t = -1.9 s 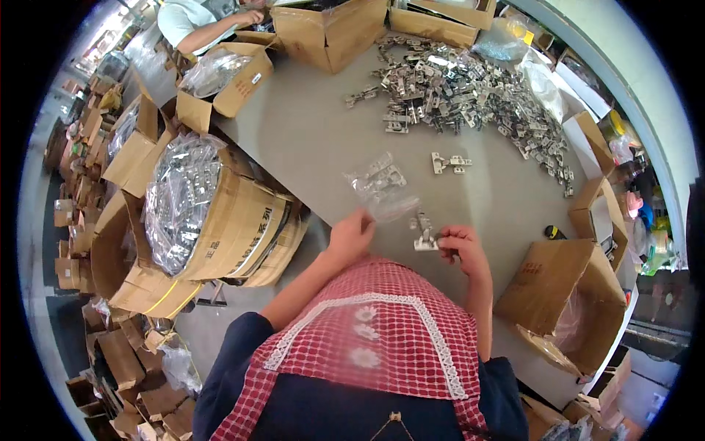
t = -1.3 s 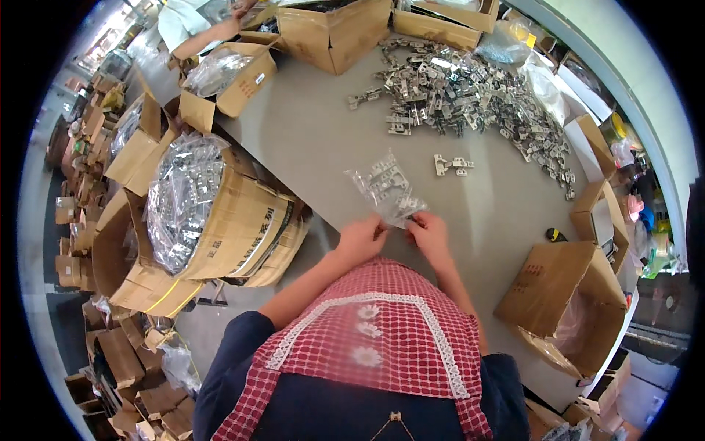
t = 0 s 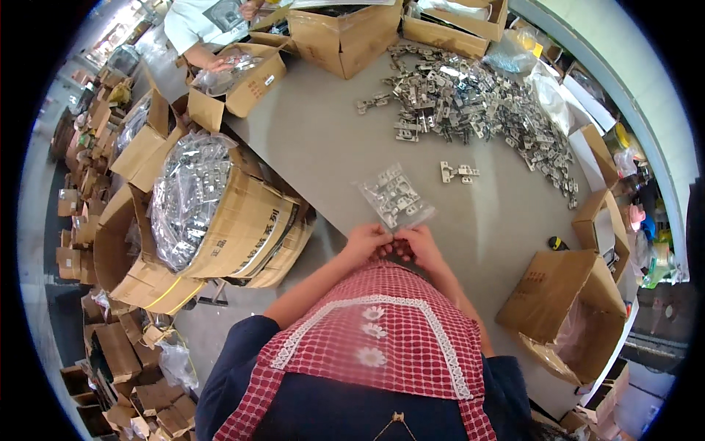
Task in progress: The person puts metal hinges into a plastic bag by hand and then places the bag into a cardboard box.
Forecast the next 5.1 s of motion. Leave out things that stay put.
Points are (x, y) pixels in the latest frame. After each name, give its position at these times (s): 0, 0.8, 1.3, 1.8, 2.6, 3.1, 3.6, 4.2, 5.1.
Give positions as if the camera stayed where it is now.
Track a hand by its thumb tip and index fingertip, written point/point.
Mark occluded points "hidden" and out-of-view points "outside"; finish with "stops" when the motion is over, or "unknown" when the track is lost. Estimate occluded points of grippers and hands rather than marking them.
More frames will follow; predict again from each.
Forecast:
clear plastic zip bag: (395, 197) (258, 194) (120, 233) (107, 264) hidden hidden hidden hidden hidden
clear plastic zip bag: hidden hidden hidden hidden (602, 252) (455, 221) (427, 195) (396, 241) (396, 230)
left hand: (390, 236)/(389, 241) (221, 178)/(222, 188) (98, 232)/(100, 225) (73, 234)/(72, 225) (347, 185)/(348, 171) (453, 255)/(456, 249) (421, 218)/(423, 211) (411, 216)/(422, 195) (427, 239)/(423, 249)
right hand: (397, 233)/(396, 238) (501, 224)/(500, 224) (582, 275)/(592, 261) (579, 279)/(580, 273) (607, 276)/(604, 269) (492, 212)/(466, 228) (459, 229)/(447, 226) (430, 245)/(432, 229) (430, 247)/(428, 252)

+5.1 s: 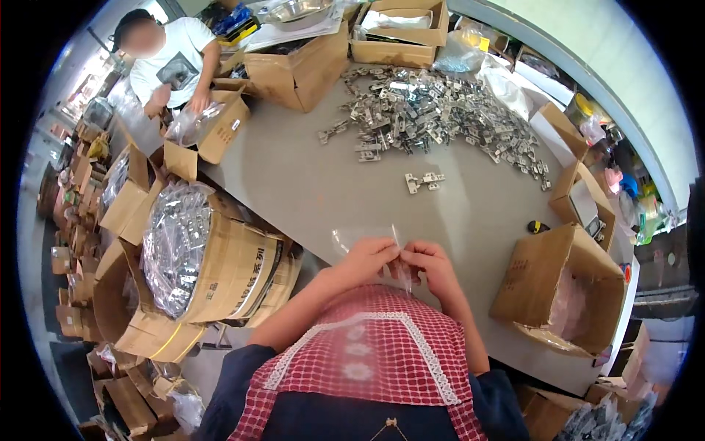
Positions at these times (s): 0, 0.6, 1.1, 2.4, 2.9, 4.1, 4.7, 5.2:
clear plastic zip bag: (369, 247) (366, 219) (319, 188) (374, 207) (371, 204) (372, 204) (372, 208) (377, 210)
metal hinge: (424, 182) (424, 182) (420, 182) (381, 219) (378, 217) (373, 195) stops
metal hinge: hidden hidden hidden hidden hidden hidden (420, 190) (393, 231)
left hand: (400, 250)/(398, 261) (389, 256)/(383, 248) (339, 227)/(335, 212) (375, 248)/(371, 233) (368, 244)/(367, 228) (360, 242)/(358, 221) (363, 248)/(357, 230) (377, 248)/(369, 241)
right hand: (404, 257)/(403, 262) (403, 247)/(397, 235) (427, 192)/(431, 176) (385, 246)/(392, 242) (389, 248)/(385, 233) (406, 173)/(411, 171) (436, 197)/(436, 206) (403, 244)/(403, 252)

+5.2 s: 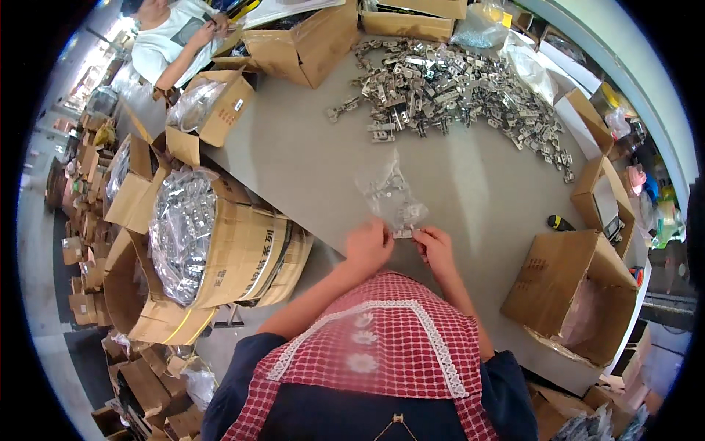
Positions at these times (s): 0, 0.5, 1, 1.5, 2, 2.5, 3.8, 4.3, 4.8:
metal hinge: (408, 218) (393, 192) (389, 195) hidden hidden hidden hidden hidden hidden
metal hinge: hidden hidden (445, 152) (460, 204) (451, 208) (447, 227) (399, 209) stops
metal hinge: hidden hidden (454, 150) (473, 201) (464, 195) stops
left hand: (390, 236)/(382, 228) (392, 238)/(384, 232) (389, 240)/(382, 235) (389, 237)/(380, 234) (382, 236)/(374, 233) (380, 237)/(372, 232) (388, 248)/(383, 244) stops
right hand: (418, 233)/(417, 241) (439, 160)/(438, 169) (465, 159)/(471, 160) (483, 228)/(488, 221) (468, 203)/(477, 203) (444, 246)/(457, 246) (410, 250)/(407, 233) (398, 238)/(392, 244) (400, 236)/(399, 241)

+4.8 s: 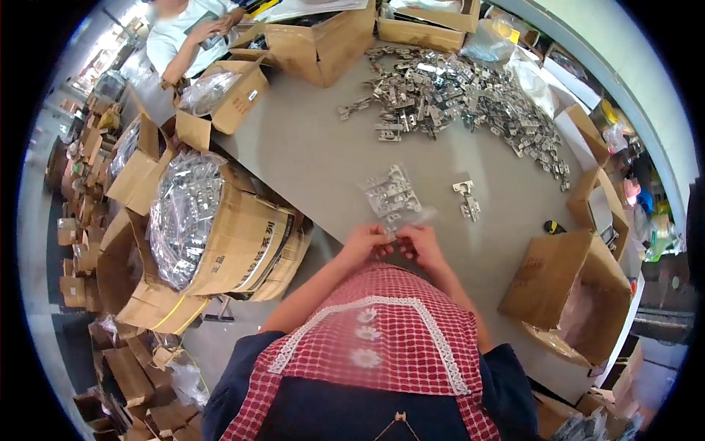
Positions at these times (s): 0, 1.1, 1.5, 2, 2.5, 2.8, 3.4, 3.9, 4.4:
clear plastic zip bag: (395, 198) (110, 247) hidden hidden hidden hidden hidden hidden hidden
clear plastic zip bag: hidden hidden hidden (582, 290) (554, 230) (388, 193) (407, 202) (367, 222) (395, 222)
left hand: (388, 235)/(387, 241) (126, 263)/(129, 260) (290, 214)/(295, 211) (339, 209)/(342, 204) (421, 242)/(428, 220) (410, 200)/(424, 201) (349, 188)/(358, 179) (404, 227)/(405, 204) (409, 237)/(404, 238)
right hand: (401, 231)/(400, 237) (549, 231)/(550, 226) (563, 256)/(563, 256) (595, 273)/(593, 284) (534, 261)/(544, 240) (454, 230)/(462, 206) (450, 224)/(444, 226) (412, 240)/(413, 244) (412, 242)/(417, 249)

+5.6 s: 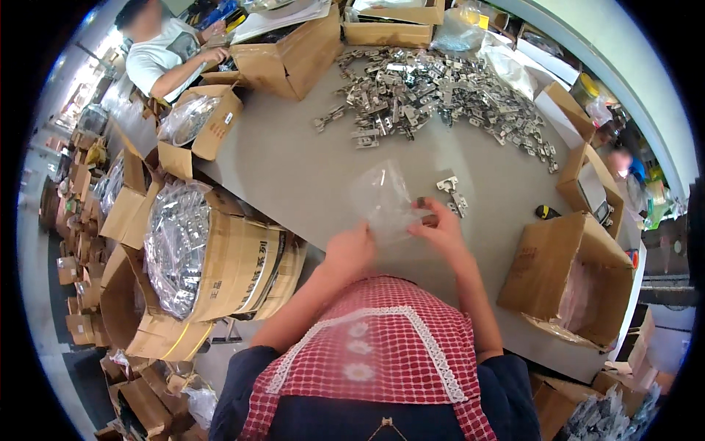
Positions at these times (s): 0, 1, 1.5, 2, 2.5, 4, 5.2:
metal hinge: (453, 195) (403, 236) (403, 207) (391, 175) (388, 177) (389, 181) hidden
metal hinge: hidden hidden hidden hidden (428, 142) (404, 208) (398, 194)
left hand: (370, 233)/(362, 230) (386, 241)/(385, 226) (382, 236)/(374, 228) (379, 227)/(372, 221) (377, 234)/(371, 230) (391, 237)/(382, 232) (392, 238)/(384, 232)
right hand: (420, 221)/(420, 210) (409, 252)/(418, 249) (398, 243)/(398, 230) (413, 166)/(413, 165) (437, 162)/(441, 160) (411, 225)/(407, 226) (483, 201)/(489, 201)

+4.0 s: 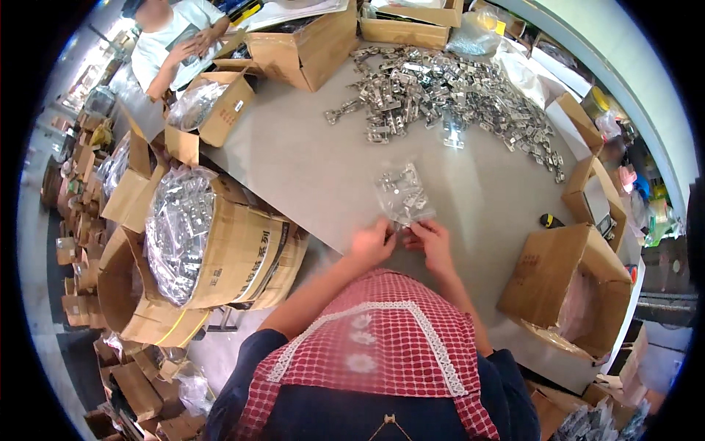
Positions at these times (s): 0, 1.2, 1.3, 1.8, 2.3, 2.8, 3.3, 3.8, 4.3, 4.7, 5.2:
clear plastic zip bag: (402, 195) (404, 196) (398, 194) (399, 196) (399, 198) (399, 198) (402, 198) (405, 202) (368, 219) (129, 251) (121, 297)
metal hinge: (410, 207) (404, 193) hidden hidden hidden hidden hidden hidden hidden hidden hidden
metal hinge: hidden (480, 215) (486, 214) (413, 239) (409, 224) (407, 209) (406, 204) hidden hidden hidden hidden
left hand: (395, 235)/(387, 230) (396, 237)/(389, 230) (395, 237)/(387, 230) (395, 237)/(388, 233) (395, 240)/(387, 235) (393, 242)/(387, 237) (393, 234)/(393, 238) (394, 240)/(393, 244) (331, 223)/(332, 229) (116, 285)/(120, 285) (240, 237)/(244, 237)
right hand: (416, 224)/(411, 225) (488, 205)/(494, 206) (476, 222)/(483, 231) (413, 254)/(425, 255) (411, 245)/(413, 241) (408, 253)/(401, 233) (409, 240)/(403, 244) (402, 237)/(400, 243) (463, 232)/(466, 231) (509, 213)/(509, 202) (425, 190)/(425, 180)

